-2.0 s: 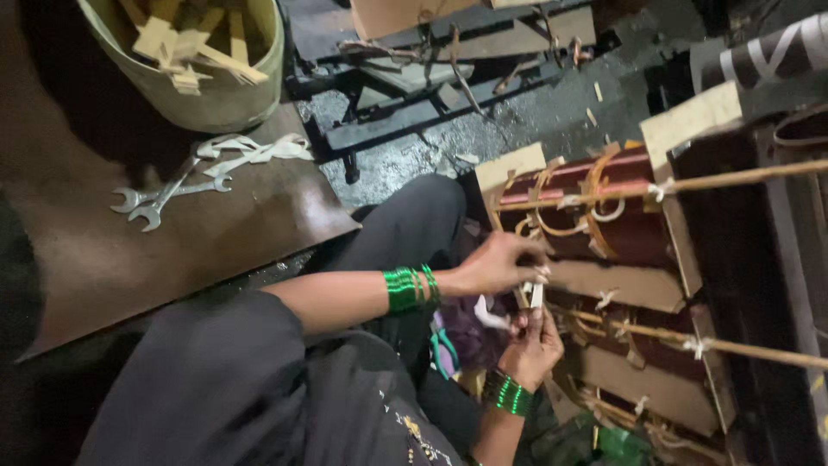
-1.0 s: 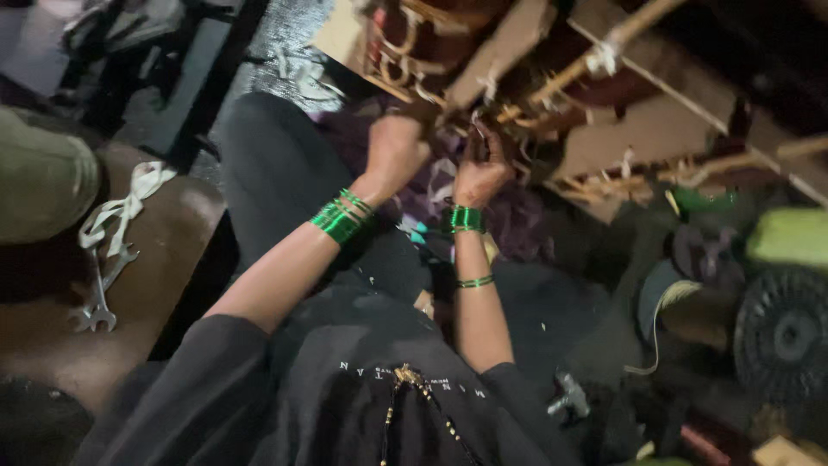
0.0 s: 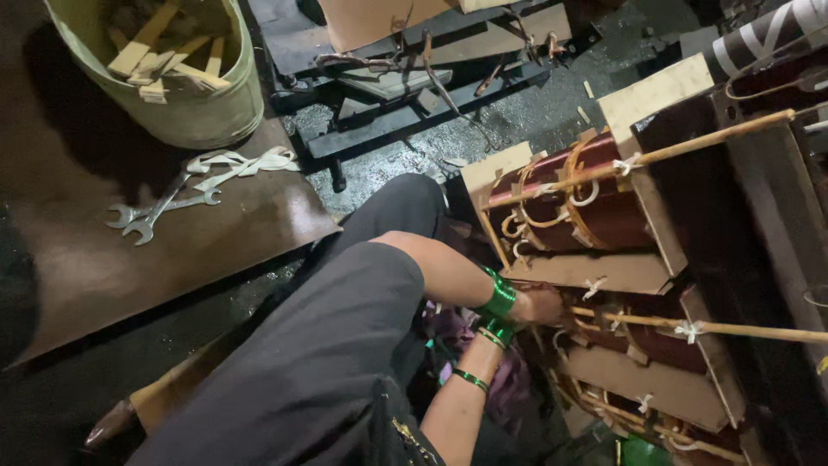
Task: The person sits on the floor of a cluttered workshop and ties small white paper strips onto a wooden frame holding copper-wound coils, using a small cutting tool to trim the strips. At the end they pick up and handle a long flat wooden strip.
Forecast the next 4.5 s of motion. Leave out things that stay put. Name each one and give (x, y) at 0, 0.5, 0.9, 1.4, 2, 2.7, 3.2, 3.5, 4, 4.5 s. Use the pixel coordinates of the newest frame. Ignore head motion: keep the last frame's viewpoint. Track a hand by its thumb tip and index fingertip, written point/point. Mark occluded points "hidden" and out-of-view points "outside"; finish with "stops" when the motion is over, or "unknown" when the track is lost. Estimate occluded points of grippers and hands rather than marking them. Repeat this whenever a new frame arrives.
left hand: (530, 324)/(530, 317) (520, 280)/(517, 275) (541, 268)/(539, 264) (550, 280)/(552, 278) (538, 284)/(534, 285) (506, 302)/(528, 285) (516, 294)/(525, 282) (514, 288)/(511, 284) (517, 285)/(516, 291) (516, 281)/(516, 267)
right hand: (524, 290)/(520, 278) (521, 286)/(514, 273) (518, 261)/(508, 248) (524, 270)/(513, 256) (534, 296)/(524, 277) (514, 297)/(511, 283) (514, 303)/(522, 296) (496, 323)/(513, 310) (503, 294)/(513, 285) (490, 304)/(486, 291)

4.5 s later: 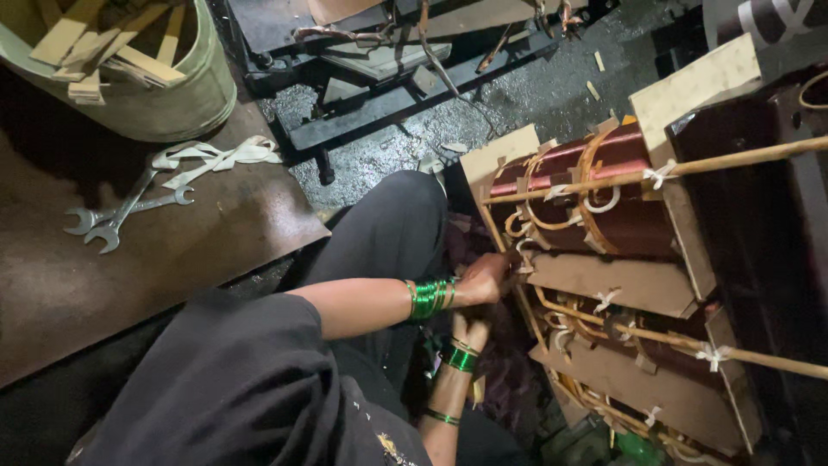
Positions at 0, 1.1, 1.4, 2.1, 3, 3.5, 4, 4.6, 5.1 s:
white tying strip: (521, 269) (522, 272) (521, 273) (521, 276) (503, 286) (501, 276) (513, 276) (520, 280) (510, 284)
left hand: (519, 276)/(518, 260) (520, 279)/(519, 270) (514, 280)/(511, 268) (498, 281)/(521, 269) (494, 287)/(503, 282) (506, 278)/(510, 280) (507, 275)/(512, 279) (510, 289)/(515, 276) (510, 286)/(510, 275)
right hand: (490, 295)/(485, 281) (512, 284)/(514, 278) (510, 284)/(502, 271) (520, 285)/(526, 278) (497, 293)/(498, 285) (494, 296)/(504, 278) (511, 300)/(513, 284) (520, 289)/(524, 286) (506, 299)/(510, 292)

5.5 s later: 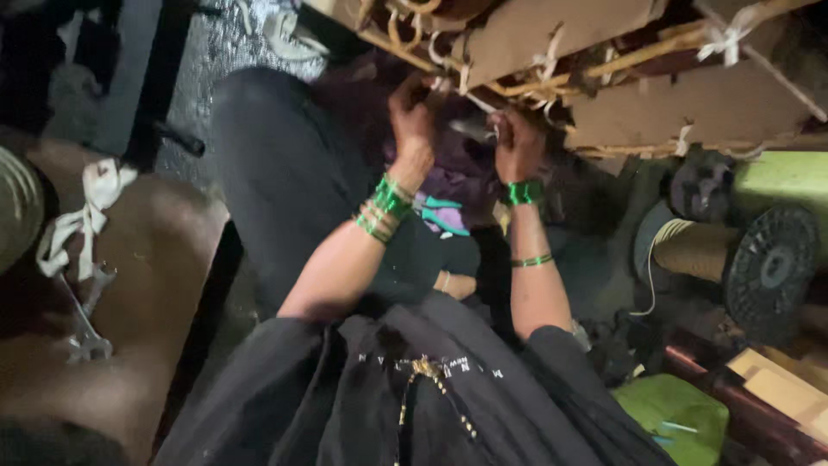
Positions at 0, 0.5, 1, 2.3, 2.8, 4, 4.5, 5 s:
white tying strip: (474, 100) (458, 94) (463, 74) (456, 88) (462, 89) (425, 101) (450, 76) (450, 85)
teal-handled scissors: (436, 214) (436, 214) (436, 214) (490, 140) (477, 116) (451, 135) (458, 162) (465, 187)
left hand: (448, 82)/(443, 87) (447, 89)/(453, 94) (466, 87)/(470, 65) (444, 108)/(444, 98) (449, 103)/(455, 112) (427, 105)/(424, 91) (474, 103)/(470, 106) (473, 113)/(469, 115)
right hand: (496, 118)/(497, 120) (470, 162)/(465, 149) (479, 139)/(470, 115) (479, 148)/(499, 139) (473, 128)/(477, 99) (445, 128)/(442, 121) (434, 72)/(435, 62) (444, 88)/(444, 75)

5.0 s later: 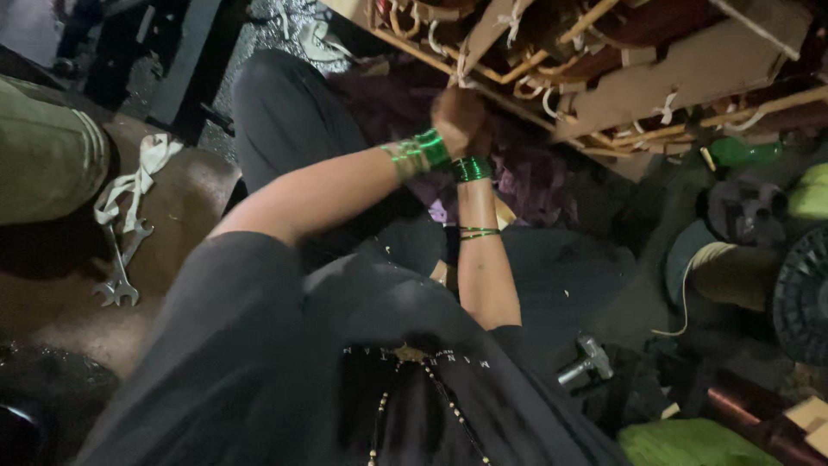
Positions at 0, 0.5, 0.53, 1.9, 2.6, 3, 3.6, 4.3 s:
white tying strip: (458, 83) (454, 88) (456, 85) (448, 87) (445, 115) (446, 95) (448, 90) (418, 80)
teal-handled scissors: (467, 176) (473, 201) stops
left hand: (482, 112)/(478, 115) (441, 46)/(441, 43) (442, 52)/(444, 47) (447, 100)/(455, 76) (445, 97)/(454, 90) (443, 90)/(449, 80) (453, 97)/(459, 97) (410, 76)/(427, 72)
right hand: (448, 81)/(452, 73) (420, 59)/(431, 50) (419, 57)/(430, 47) (450, 89)/(448, 74) (440, 107)/(446, 91) (451, 98)/(450, 82) (452, 130)/(455, 104) (425, 107)/(425, 87)

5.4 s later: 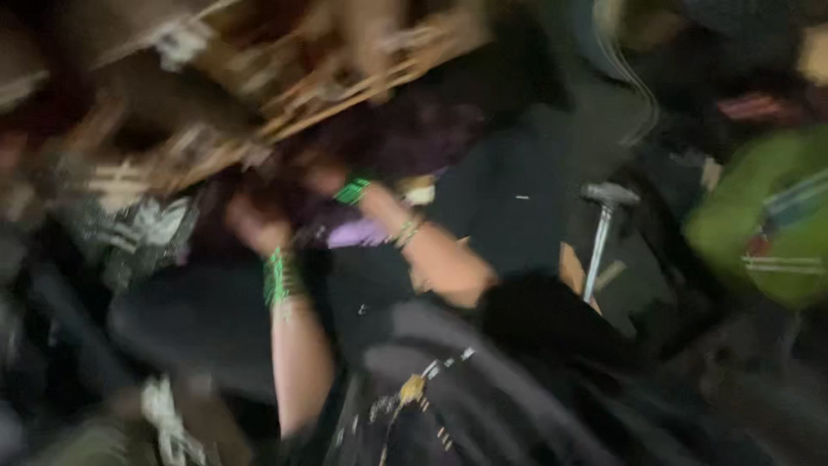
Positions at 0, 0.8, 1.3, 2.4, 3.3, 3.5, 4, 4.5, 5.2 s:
white tying strip: (256, 155) (268, 147) (254, 165) (266, 158) (264, 159) (270, 168) (270, 150) (259, 149) (265, 132)
left hand: (258, 155)/(251, 148) (261, 173)/(246, 152) (250, 148)/(253, 142) (268, 139)/(261, 125) (268, 154)/(245, 141) (269, 154)/(250, 149) (255, 147)/(250, 147) (240, 144)/(251, 145) (276, 155)/(252, 138)
right hand: (285, 158)/(280, 159) (281, 168)/(282, 157) (253, 167)/(233, 162) (248, 160)/(244, 140) (237, 152)/(232, 148) (243, 164)/(237, 158) (265, 154)/(265, 146) (316, 171)/(297, 163) (309, 166)/(288, 151)

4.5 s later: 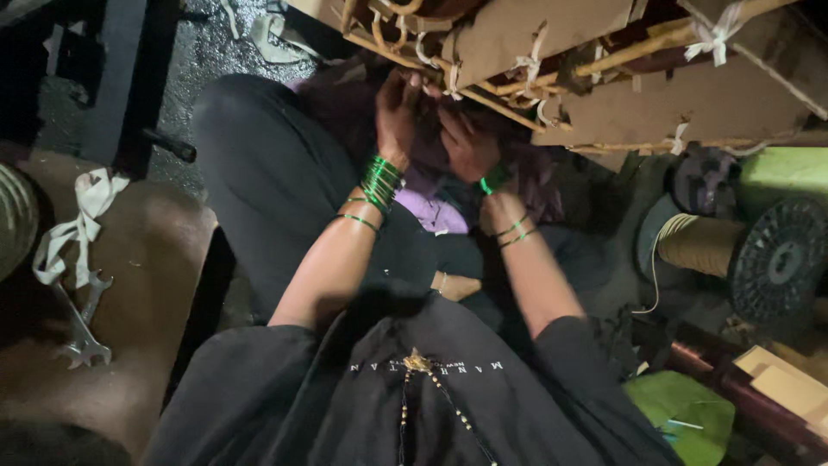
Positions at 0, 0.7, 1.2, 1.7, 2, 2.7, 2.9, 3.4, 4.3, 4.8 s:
white tying strip: (424, 85) (437, 78) (440, 84) (438, 87) (440, 91) (439, 94) hidden hidden hidden (506, 183)
teal-handled scissors: hidden hidden (455, 201) (473, 137) (467, 123) (459, 121) hidden hidden hidden hidden
dark green tub holding a white tape roll: hidden hidden hidden hidden hidden hidden hidden hidden (764, 286) outside
left hand: (420, 69)/(424, 77) (426, 101)/(425, 72) (440, 98)/(444, 72) (428, 88)/(422, 84) (430, 93)/(447, 93) (416, 87)/(441, 93) (390, 87)/(393, 77) (393, 113)/(389, 93) (436, 181)/(440, 164) (503, 219)/(525, 203)
right hand: (441, 142)/(435, 122) (434, 131)/(434, 107) (443, 207)/(448, 193) (460, 143)/(472, 126) (457, 130)/(464, 112) (441, 121)/(445, 97) (427, 150)/(435, 128) (757, 352)/(768, 370) (733, 286)/(757, 297) (774, 350)/(801, 359)

